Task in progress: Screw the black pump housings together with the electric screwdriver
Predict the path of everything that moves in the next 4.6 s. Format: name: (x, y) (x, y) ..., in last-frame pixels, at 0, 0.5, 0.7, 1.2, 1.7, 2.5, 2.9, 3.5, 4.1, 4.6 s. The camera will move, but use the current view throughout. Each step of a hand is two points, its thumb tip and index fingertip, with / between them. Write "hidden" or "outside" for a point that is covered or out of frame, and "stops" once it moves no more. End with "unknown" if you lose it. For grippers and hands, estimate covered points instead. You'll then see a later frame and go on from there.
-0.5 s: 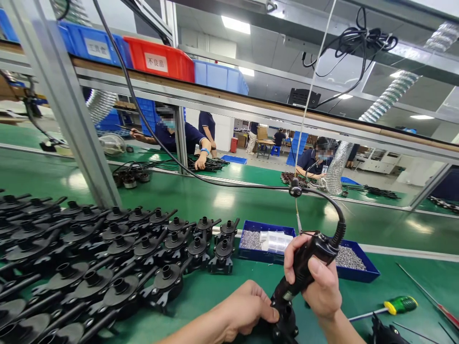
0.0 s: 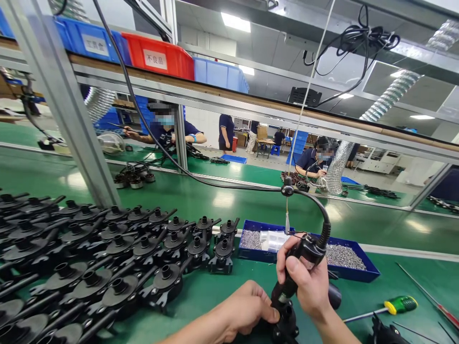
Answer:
black electric screwdriver: (298, 269) (296, 269) (299, 272) (312, 277) (293, 271) (295, 268) (297, 263) (287, 263) (292, 267) (288, 267)
black pump housing: (285, 324) (286, 325) (266, 320) (276, 322) (277, 321) (279, 321) (282, 318) stops
left hand: (278, 321)/(266, 313) (280, 319)/(269, 306) (267, 283)/(266, 287) (249, 292)/(254, 296) unknown
right hand: (286, 256)/(285, 251) (281, 257)/(284, 252) (285, 249)/(287, 244) (294, 252)/(299, 248) (279, 259)/(280, 262) (280, 250)/(285, 247) (284, 246)/(289, 242) (300, 253)/(277, 236) (279, 249)/(280, 246) (293, 258)/(276, 243)

